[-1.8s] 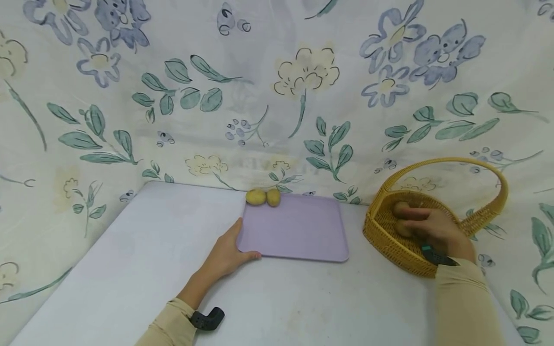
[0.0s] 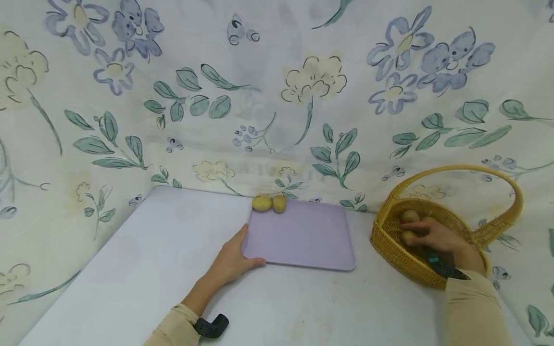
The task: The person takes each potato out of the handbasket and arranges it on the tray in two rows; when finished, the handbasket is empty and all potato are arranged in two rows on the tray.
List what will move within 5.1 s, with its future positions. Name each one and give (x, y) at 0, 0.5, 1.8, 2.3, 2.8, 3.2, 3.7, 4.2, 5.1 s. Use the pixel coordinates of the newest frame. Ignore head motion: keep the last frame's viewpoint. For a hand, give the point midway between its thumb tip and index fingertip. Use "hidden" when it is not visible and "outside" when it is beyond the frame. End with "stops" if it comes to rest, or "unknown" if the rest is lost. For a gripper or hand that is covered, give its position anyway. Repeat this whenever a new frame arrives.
small round potato: (409, 237) (409, 238) (407, 234) (406, 230) (407, 227) (408, 225) (409, 221) (405, 222) (368, 216)
right hand: (397, 236) (396, 235) (397, 232) (397, 227) (398, 224) (401, 221) (404, 219) (399, 219) (362, 214)

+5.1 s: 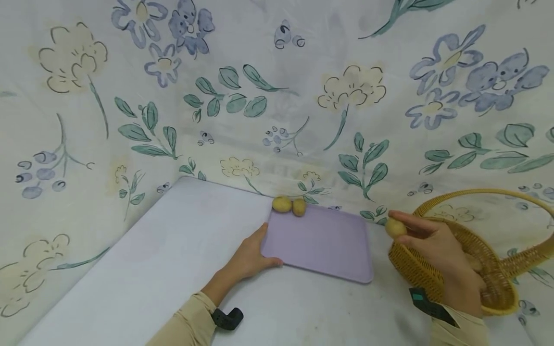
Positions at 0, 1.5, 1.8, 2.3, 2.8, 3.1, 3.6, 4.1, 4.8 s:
small round potato: (396, 228) (317, 194) (311, 189) (314, 189) (313, 194) (310, 199) (313, 202) (316, 206) (313, 209)
right hand: (389, 225) (309, 193) (304, 187) (307, 186) (306, 191) (302, 195) (304, 198) (307, 201) (303, 206)

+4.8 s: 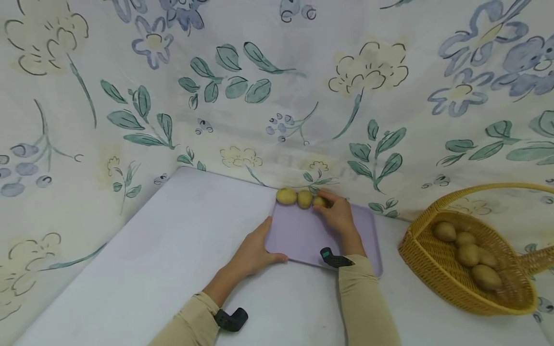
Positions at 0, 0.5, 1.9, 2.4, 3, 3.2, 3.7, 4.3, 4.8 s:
right hand: (309, 199) (309, 199) (310, 199) (310, 200) (310, 199) (312, 197) (316, 193) (347, 196) (400, 213)

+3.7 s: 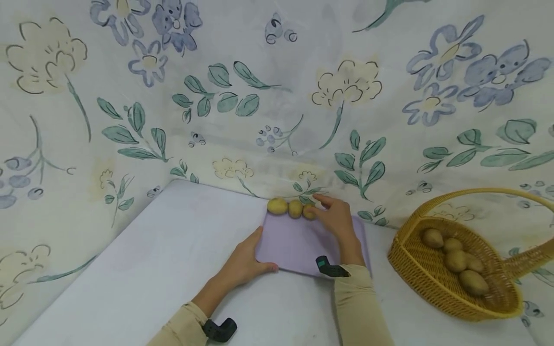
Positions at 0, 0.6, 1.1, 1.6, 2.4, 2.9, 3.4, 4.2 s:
right hand: (305, 201) (334, 201) (384, 216) (439, 234) (467, 249) (467, 260) (463, 264) (462, 270)

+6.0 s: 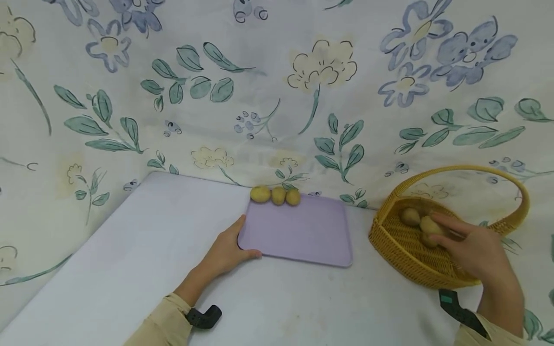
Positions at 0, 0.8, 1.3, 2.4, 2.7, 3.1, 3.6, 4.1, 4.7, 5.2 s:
large oval potato: (431, 228) (390, 222) (383, 218) (343, 198) (334, 194) (321, 188) (315, 185) (311, 182) (311, 189) (307, 196)
right hand: (424, 224) (384, 220) (374, 214) (337, 196) (328, 192) (315, 187) (308, 183) (304, 180) (303, 188) (300, 194)

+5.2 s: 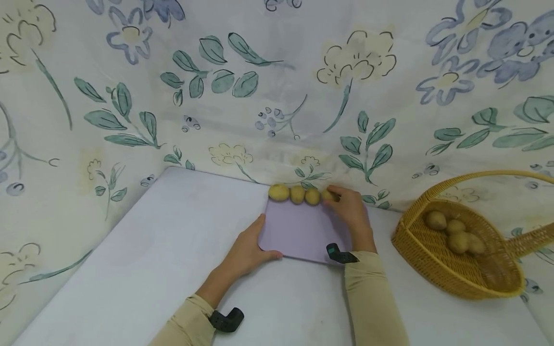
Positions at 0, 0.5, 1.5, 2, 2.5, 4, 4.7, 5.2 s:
right hand: (320, 194) (319, 196) (322, 191) (342, 185) (375, 191) (454, 204) (448, 203) (443, 207)

